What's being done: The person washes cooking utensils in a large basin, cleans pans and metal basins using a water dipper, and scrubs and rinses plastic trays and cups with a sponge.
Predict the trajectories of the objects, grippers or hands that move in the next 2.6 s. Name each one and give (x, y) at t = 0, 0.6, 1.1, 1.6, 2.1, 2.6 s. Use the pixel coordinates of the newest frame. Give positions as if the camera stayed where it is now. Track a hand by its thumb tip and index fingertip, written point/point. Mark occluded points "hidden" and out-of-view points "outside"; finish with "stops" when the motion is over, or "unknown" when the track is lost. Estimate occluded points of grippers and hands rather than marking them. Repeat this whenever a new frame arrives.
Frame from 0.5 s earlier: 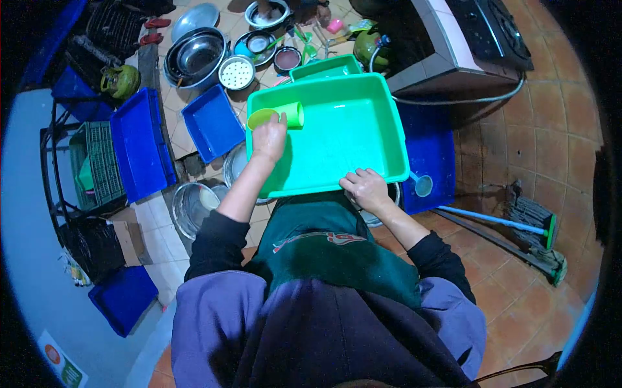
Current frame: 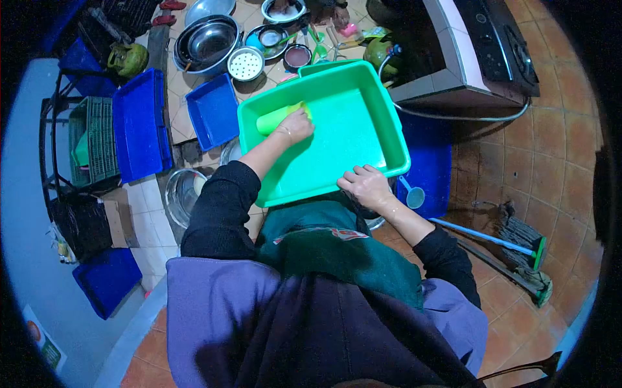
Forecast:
large green plastic tub: (326, 134) (316, 139) (300, 155) (288, 155) (264, 150) (257, 164)
lime green plastic cup: (276, 119) (288, 116) (289, 134) (259, 135) (233, 141) (243, 151)
yellow-green sponge: (302, 110) (282, 112) hidden hidden hidden hidden
left hand: (303, 133)/(306, 126) (283, 133)/(288, 111) (273, 128)/(286, 126) (254, 148)/(267, 147) (231, 140)/(213, 124) (241, 150)/(232, 134)
right hand: (351, 187)/(348, 184) (346, 192)/(342, 188) (335, 197)/(329, 193) (326, 194)/(321, 191) (307, 187)/(302, 185) (300, 190)/(294, 187)

